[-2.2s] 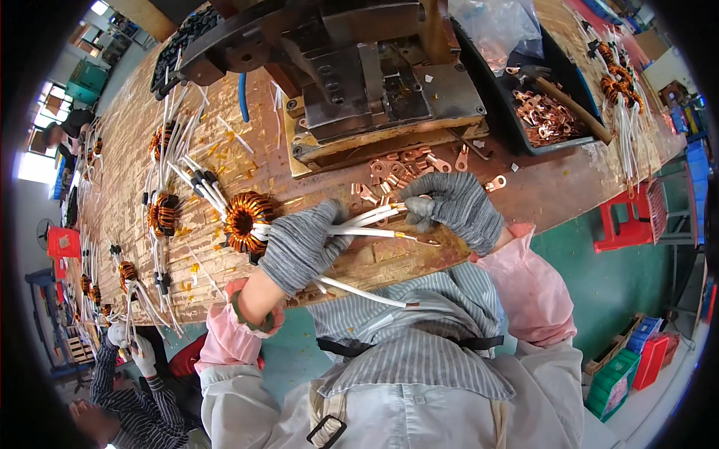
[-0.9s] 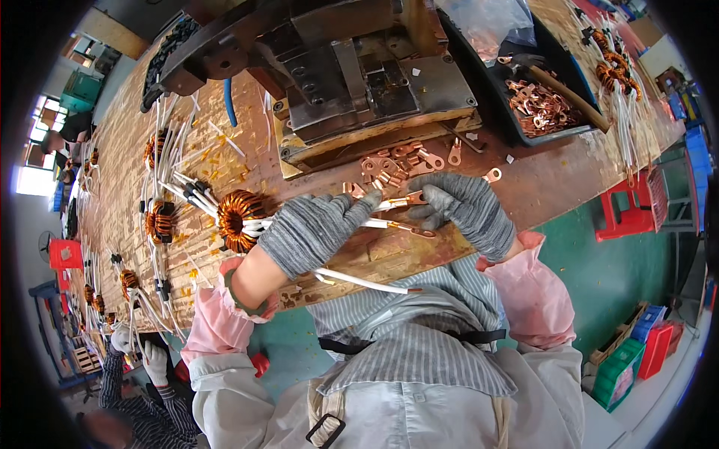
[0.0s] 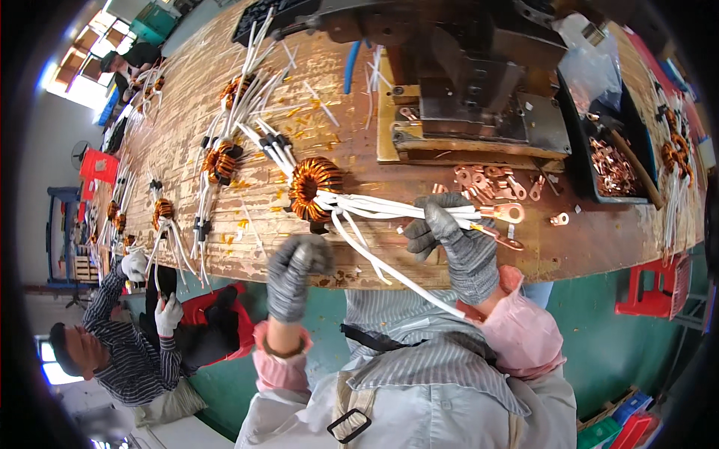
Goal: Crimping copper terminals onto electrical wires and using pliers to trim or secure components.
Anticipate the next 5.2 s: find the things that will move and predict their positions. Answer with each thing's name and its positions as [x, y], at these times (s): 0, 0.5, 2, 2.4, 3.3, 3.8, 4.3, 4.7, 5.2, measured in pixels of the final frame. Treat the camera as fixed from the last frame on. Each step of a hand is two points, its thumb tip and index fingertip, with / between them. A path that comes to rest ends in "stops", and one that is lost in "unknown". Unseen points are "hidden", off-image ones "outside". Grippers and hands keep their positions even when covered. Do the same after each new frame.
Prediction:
copper toroidal coil with white leads: [316, 189] [300, 186] [255, 191] [253, 196] [231, 171] [230, 145] [218, 127] [239, 124] [238, 119]
copper ring terminal: [504, 212] [476, 212] hidden hidden [502, 182] [507, 172] [494, 167] [495, 160] [492, 127]
left hand: [309, 246]/[322, 241] [294, 224]/[327, 197] [260, 239]/[278, 192] [272, 241]/[274, 185] [234, 218]/[258, 160] [241, 199]/[261, 126] [216, 165]/[243, 109] [229, 151]/[252, 111] [230, 151]/[257, 103]
right hand: [434, 205]/[420, 202] [417, 225]/[401, 211] [583, 243]/[562, 247] [502, 311]/[496, 311] [534, 188]/[525, 179] [529, 171]/[519, 171] [521, 177]/[510, 177] [520, 167]/[510, 167] [520, 133]/[505, 134]

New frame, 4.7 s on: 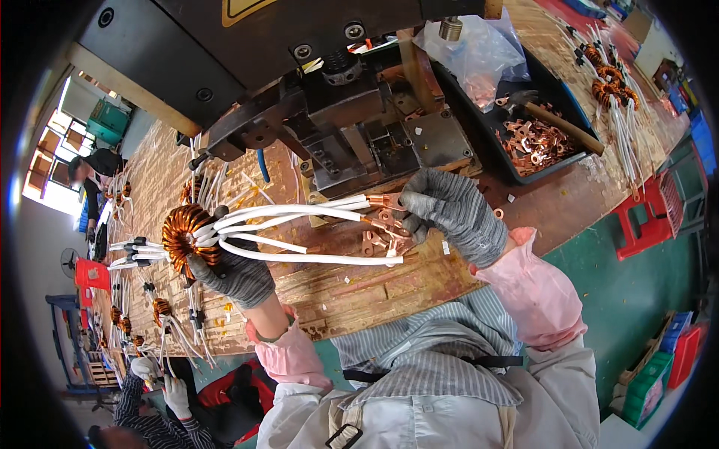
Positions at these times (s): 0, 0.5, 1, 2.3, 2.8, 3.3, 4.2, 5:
copper toroidal coil with white leads: [191, 238] [192, 231] [193, 237] [187, 236] [187, 234] [188, 234] [187, 244] [209, 312]
copper ring terminal: [386, 201] [378, 172] [376, 158] [370, 153] [372, 152] [376, 151] [393, 179] [437, 265]
left hand: [190, 260]/[198, 225] [193, 258]/[202, 214] [200, 262]/[208, 218] [193, 266]/[195, 225] [191, 262]/[198, 221] [196, 260]/[199, 220] [192, 284]/[197, 231] [222, 323]/[229, 261]
right hand: [410, 197]/[405, 200] [402, 167]/[395, 171] [391, 147]/[387, 156] [383, 141]/[376, 148] [386, 141]/[380, 150] [391, 138]/[384, 150] [422, 174]/[411, 184] [441, 308]/[442, 311]

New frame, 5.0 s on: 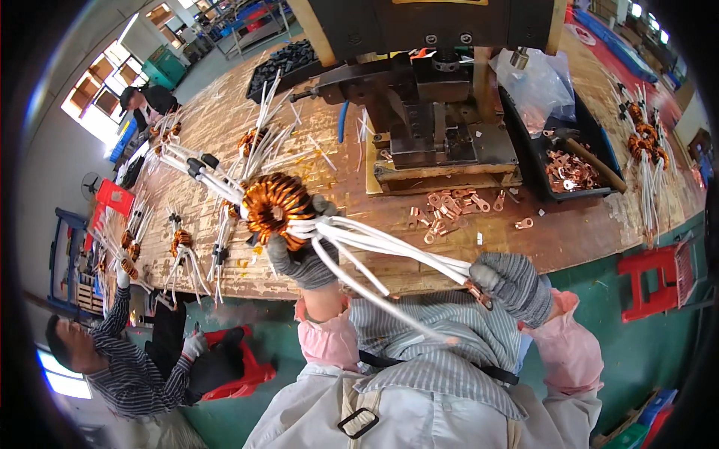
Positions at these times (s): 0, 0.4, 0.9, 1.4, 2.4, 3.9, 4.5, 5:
copper toroidal coil with white leads: [277, 210] [265, 212] [280, 204] [301, 209] [641, 263] [636, 144] stops
copper toroidal coil with white leads: [235, 207] [235, 207] [235, 207] [235, 207] [235, 207] [252, 196] [303, 222] [216, 295]
copper ring terminal: [483, 233] [492, 275] [473, 263] [484, 281] hidden hidden hidden hidden
left hand: [269, 240]/[295, 189] [263, 245]/[287, 197] [279, 240]/[302, 196] [297, 246]/[315, 204] [450, 283]/[445, 250] [263, 206]/[246, 199] [296, 219]/[283, 205] [220, 296]/[202, 281]
right hand: [477, 275]/[473, 284] [501, 254]/[479, 283] [480, 264]/[476, 273] [494, 277]/[491, 264] [633, 283]/[642, 273] [531, 247]/[531, 238] [531, 245]/[531, 236] [417, 314]/[404, 306]

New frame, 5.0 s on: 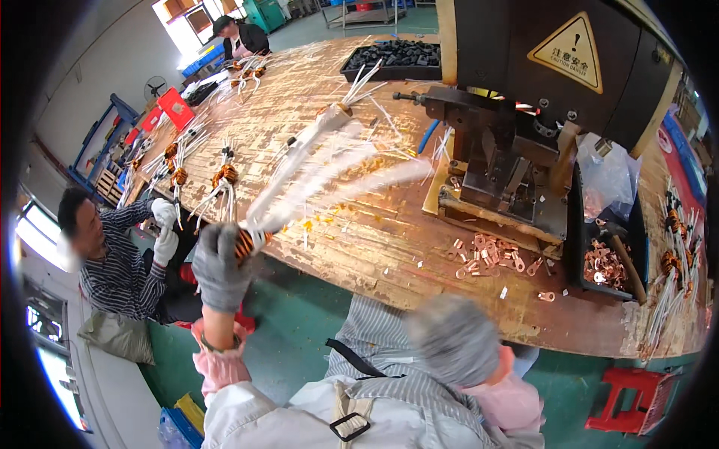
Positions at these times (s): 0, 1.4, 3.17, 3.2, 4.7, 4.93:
copper toroidal coil with white leads: [242, 242] [376, 219] [383, 211] [384, 211] [380, 212] [379, 213]
left hand: [247, 245]/[237, 225] [403, 258]/[415, 235] [427, 265]/[437, 252] [427, 263]/[437, 251] [465, 297]/[477, 289] [464, 299]/[481, 290]
right hand: [422, 336]/[415, 323] [470, 302]/[472, 291] [485, 296]/[497, 294] [485, 296]/[497, 295] [495, 305]/[496, 306] [586, 292]/[583, 297]

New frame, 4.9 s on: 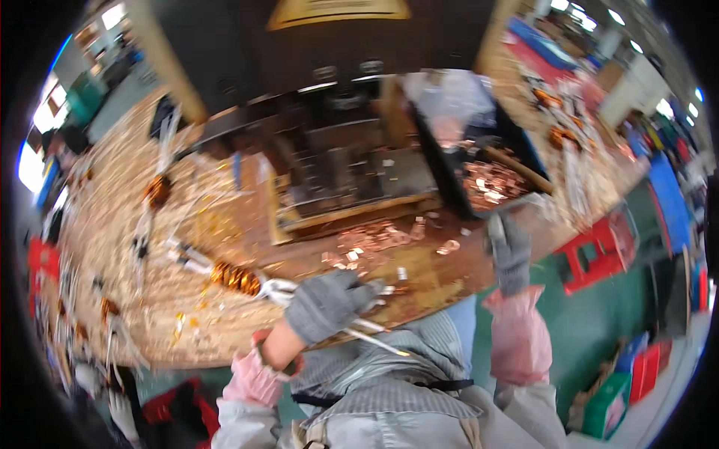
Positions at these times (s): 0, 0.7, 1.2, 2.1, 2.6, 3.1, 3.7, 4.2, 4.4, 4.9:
blue-handled cutting pliers: hidden hidden [586, 219] [444, 287] [426, 270] [423, 271] [420, 270] [427, 275] [421, 274] [416, 266]
left hand: [368, 304]/[379, 286] [367, 299]/[369, 285] [362, 293]/[364, 274] [360, 275]/[366, 254] [361, 269]/[364, 250] [361, 269]/[365, 249] [363, 275]/[370, 255] [365, 275]/[372, 257] [366, 269]/[371, 250] [366, 267]/[370, 248]
right hand: [490, 223]/[489, 227] [523, 139]/[531, 145] [603, 228]/[591, 239] [463, 295]/[476, 263] [456, 285]/[462, 249] [460, 286]/[461, 251] [455, 284]/[454, 248] [456, 293]/[459, 255] [450, 292]/[454, 253] [445, 286]/[451, 247]

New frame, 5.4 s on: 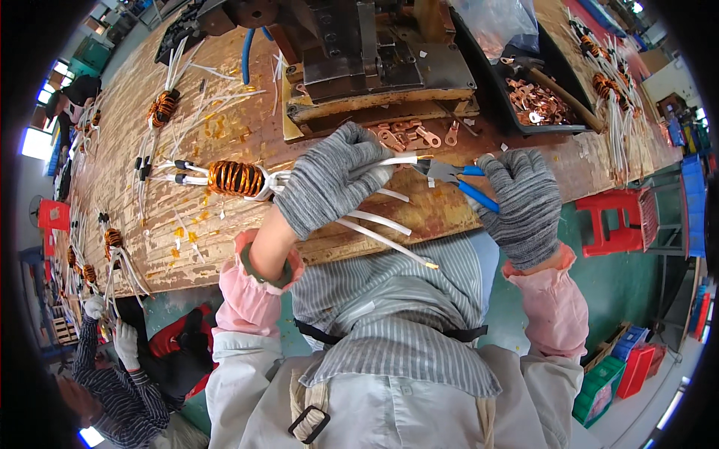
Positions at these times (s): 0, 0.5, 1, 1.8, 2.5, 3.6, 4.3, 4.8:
blue-handled cutting pliers: [449, 172] [441, 176] [444, 179] [454, 161] [452, 168] [523, 185] [435, 165] [432, 161]
left hand: [380, 173]/[381, 155] [380, 178]/[378, 162] [371, 178]/[369, 163] [370, 177]/[368, 162] [374, 187]/[375, 169] [378, 169]/[390, 154] [375, 150]/[388, 134] [373, 148]/[383, 136]
right hand: [477, 198]/[488, 159] [474, 194]/[478, 166] [470, 202]/[479, 170] [497, 168]/[489, 124] [488, 185]/[483, 137] [522, 186]/[552, 155] [453, 196]/[477, 153] [456, 194]/[475, 145]

